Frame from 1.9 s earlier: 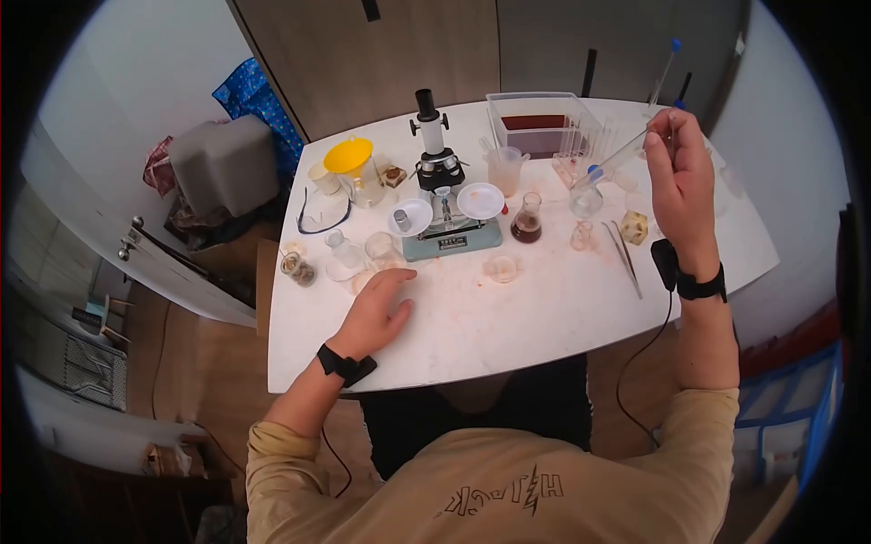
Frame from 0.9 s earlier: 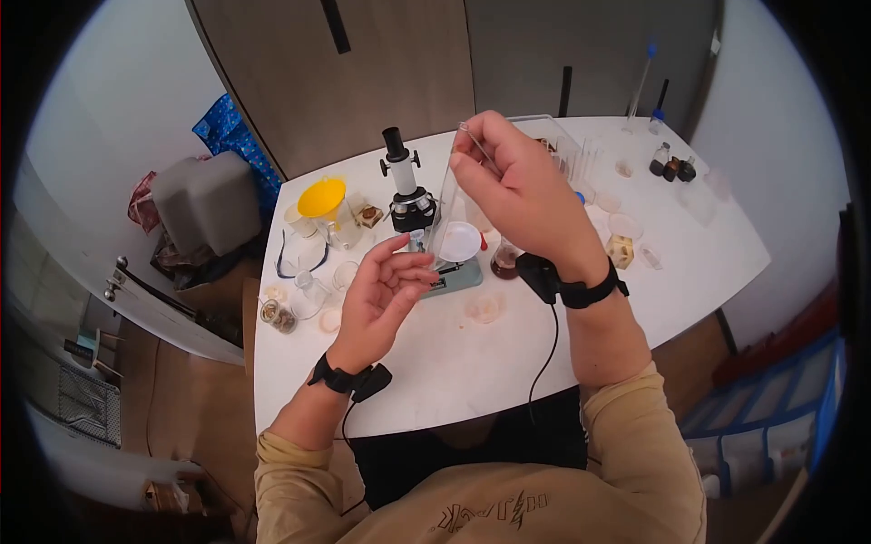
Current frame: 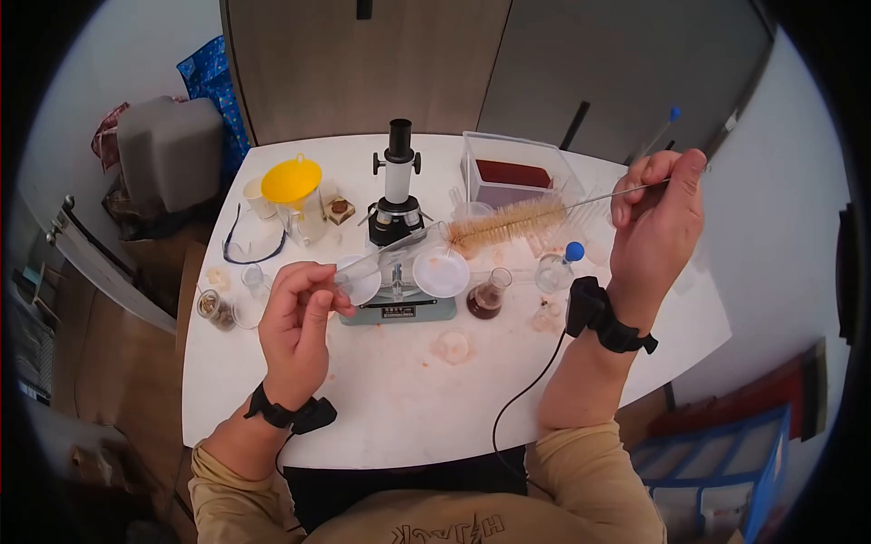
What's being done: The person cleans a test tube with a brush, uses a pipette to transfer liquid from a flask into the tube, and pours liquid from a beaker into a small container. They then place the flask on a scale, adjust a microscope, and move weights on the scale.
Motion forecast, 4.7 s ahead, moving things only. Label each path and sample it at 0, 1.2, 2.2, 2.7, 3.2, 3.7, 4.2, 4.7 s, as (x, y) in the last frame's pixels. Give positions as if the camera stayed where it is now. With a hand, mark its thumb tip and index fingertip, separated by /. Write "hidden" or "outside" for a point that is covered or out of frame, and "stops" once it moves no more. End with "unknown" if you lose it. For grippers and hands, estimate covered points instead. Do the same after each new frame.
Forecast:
clear glass test tube: (388, 253) (390, 255) (388, 256) (379, 255) (393, 272) (373, 260) (370, 246) (370, 249)
wire-handled test tube brush with tan bristles: (551, 209) (567, 205) (561, 207) (549, 207) (553, 226) (533, 212) (508, 204) (478, 211)
left hand: (324, 292)/(331, 271) (322, 293)/(330, 271) (322, 291)/(333, 269) (320, 290)/(331, 269) (325, 295)/(336, 272) (304, 286)/(308, 251) (295, 281)/(301, 247) (298, 284)/(288, 259)
right hand: (704, 152)/(648, 178) (721, 168)/(670, 183) (721, 171)/(667, 185) (699, 156)/(651, 180) (706, 161)/(654, 186) (682, 149)/(631, 177) (665, 145)/(610, 172) (630, 139)/(573, 170)

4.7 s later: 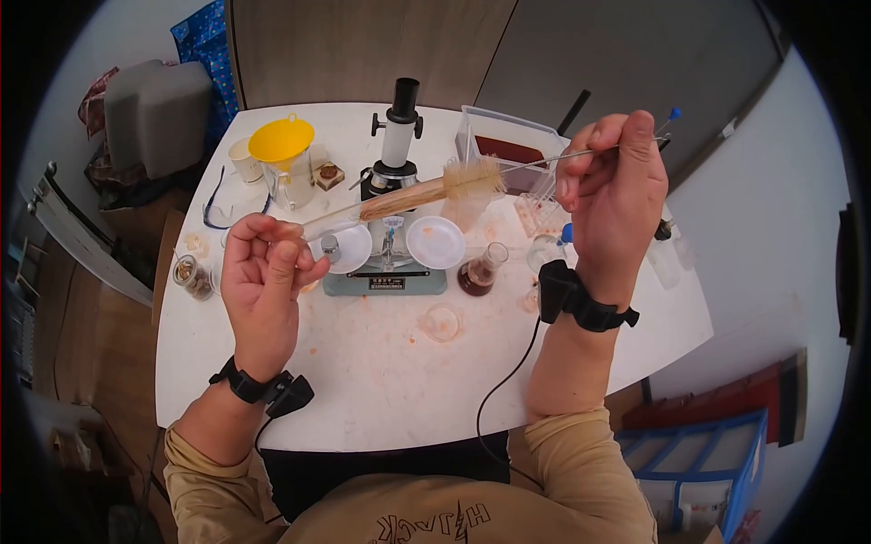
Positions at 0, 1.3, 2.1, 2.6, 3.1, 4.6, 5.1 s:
clear glass test tube: (367, 209) (376, 221) (387, 241) (398, 243) (415, 249) (402, 244) (404, 244)
wire-handled test tube brush with tan bristles: (493, 174) (409, 204) (426, 213) (439, 221) (487, 211) (570, 177) (570, 180)
left hand: (286, 244)/(276, 217) (307, 259)/(278, 231) (340, 276)/(355, 252) (334, 284)/(357, 258) (337, 286)/(364, 269) (337, 276)/(361, 262) (333, 270)/(360, 260)
right hand: (655, 118)/(596, 142) (526, 110)/(454, 148) (518, 119)/(443, 163) (563, 116)/(497, 167) (648, 120)/(590, 152) (706, 141)/(666, 157) (700, 137)/(661, 154)

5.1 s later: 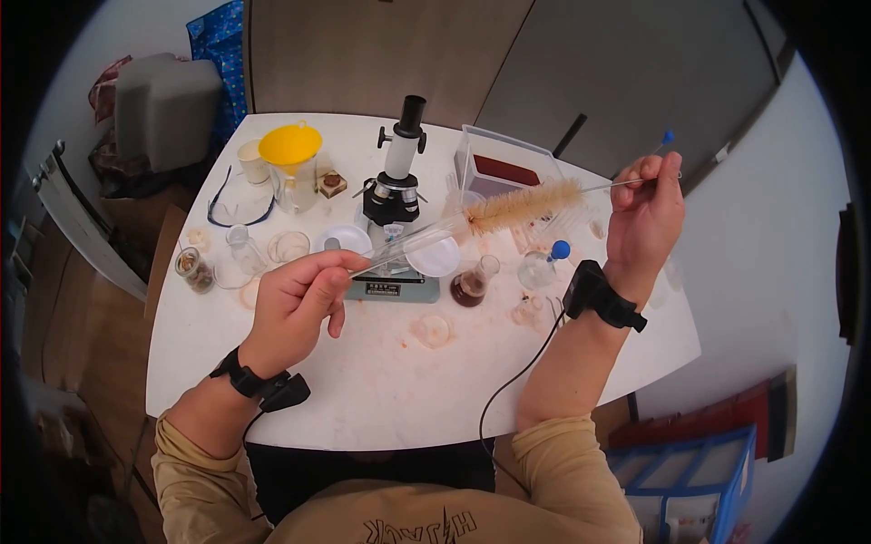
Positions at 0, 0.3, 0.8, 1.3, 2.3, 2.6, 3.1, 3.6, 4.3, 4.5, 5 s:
clear glass test tube: (406, 248) (403, 247) (405, 249) (411, 228) (410, 254) (398, 249) (407, 252) (417, 263) (431, 270) (427, 269) (421, 262)
wire-handled test tube brush with tan bristles: (561, 196) (554, 194) (511, 205) (460, 210) (444, 232) (441, 222) (450, 228) (480, 227) (534, 218) (549, 213) (575, 199)
left hand: (338, 266)/(363, 261) (340, 271)/(363, 264) (341, 268)/(363, 262) (322, 257)/(347, 246) (360, 288)/(388, 298) (350, 279)/(375, 286) (356, 287)/(377, 297) (363, 293)/(376, 304) (367, 301)/(379, 311) (366, 299)/(376, 307) (361, 296)/(373, 303)
right hand: (683, 157)/(646, 173) (675, 153)/(638, 171) (637, 139)/(594, 167) (588, 135)/(530, 171) (551, 131)/(509, 180) (518, 144)/(502, 197) (556, 135)/(538, 187) (618, 136)/(600, 187) (657, 150)/(639, 189) (663, 153)/(648, 193) (684, 167)/(667, 202)

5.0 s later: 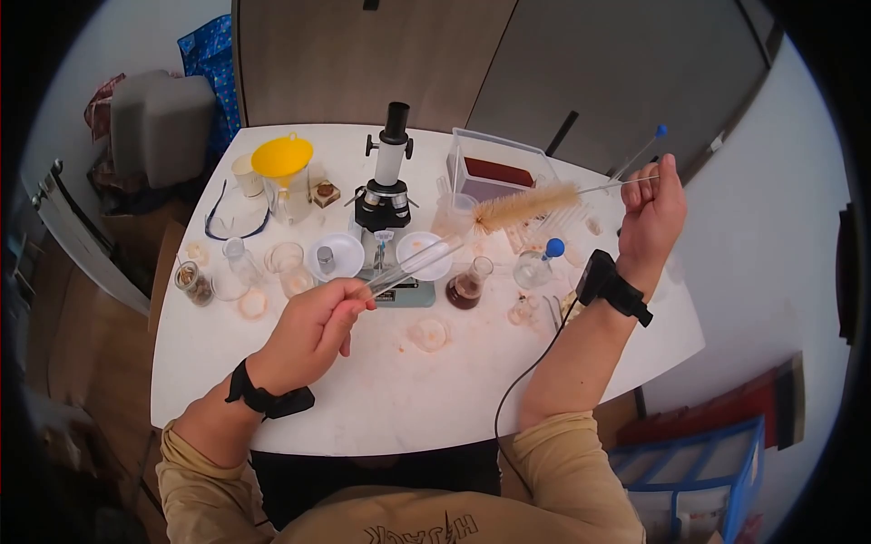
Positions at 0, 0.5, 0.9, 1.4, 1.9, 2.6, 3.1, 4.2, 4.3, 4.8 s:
clear glass test tube: (411, 267) (407, 266) (407, 265) (409, 268) (408, 268) (398, 268) (391, 254) (413, 265) stops
wire-handled test tube brush with tan bristles: (563, 196) (547, 202) (544, 201) (539, 206) (491, 218) (433, 243) (418, 233) (487, 216) (496, 212) (575, 187)
right hand: (674, 156)/(658, 193) (659, 149)/(646, 188) (657, 148)/(646, 189) (646, 145)/(637, 186) (610, 134)/(596, 175) (520, 142)/(522, 192) (499, 142)/(503, 198) (601, 131)/(592, 176) (609, 134)/(601, 176) (669, 163)/(658, 200)

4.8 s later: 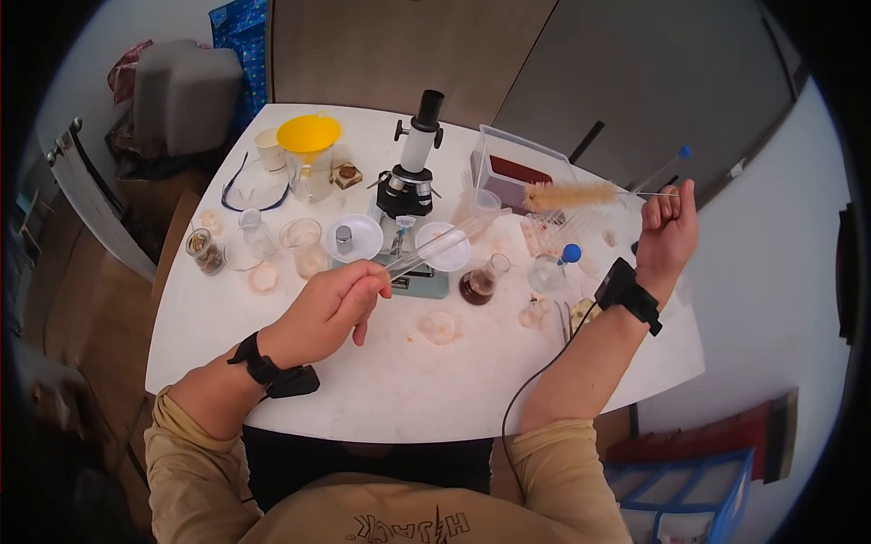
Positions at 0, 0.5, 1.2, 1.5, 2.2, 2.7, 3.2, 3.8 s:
clear glass test tube: (433, 248) (428, 249) (428, 253) (431, 251) (426, 251) (424, 256) (421, 255) (416, 244)
wire-handled test tube brush with tan bristles: (599, 194) (560, 196) (559, 202) (547, 204) (490, 218) (464, 236) (446, 242) (459, 226)
right hand: (693, 181)/(679, 216) (666, 160)/(655, 200) (662, 160)/(653, 200) (651, 154)/(641, 193) (600, 139)/(592, 184) (549, 151)/(553, 201) (523, 161)/(532, 212) (548, 154)/(554, 207)

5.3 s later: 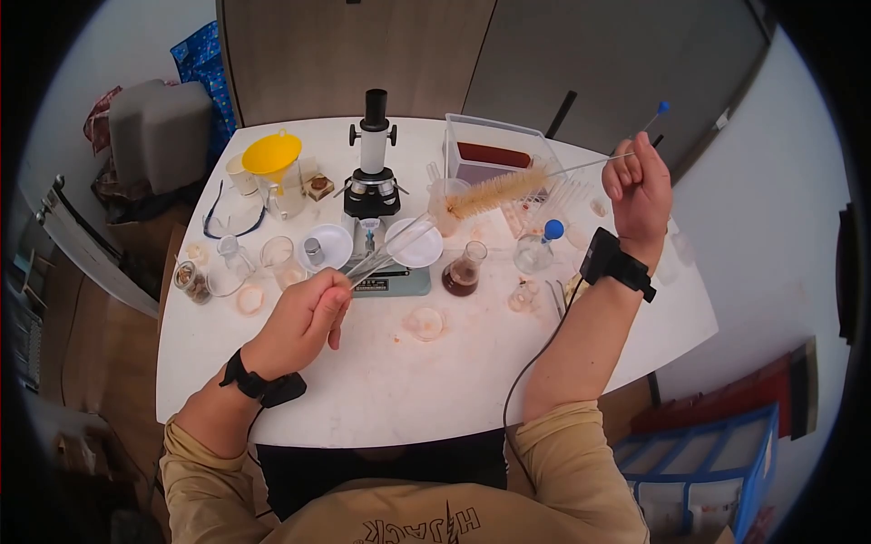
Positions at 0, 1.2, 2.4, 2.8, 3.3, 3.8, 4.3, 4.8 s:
clear glass test tube: (385, 250) (395, 258) (394, 258) (395, 257) (395, 258) (400, 264) (394, 258) (393, 263)
wire-handled test tube brush with tan bristles: (536, 178) (529, 186) (529, 187) (534, 186) (527, 186) (509, 202) (451, 219) (422, 241)
right hand: (647, 132)/(641, 176) (635, 128)/(632, 173) (635, 128)/(631, 172) (637, 131)/(634, 174) (629, 129)/(626, 172) (609, 124)/(611, 170) (558, 120)/(563, 173) (510, 145)/(525, 194)

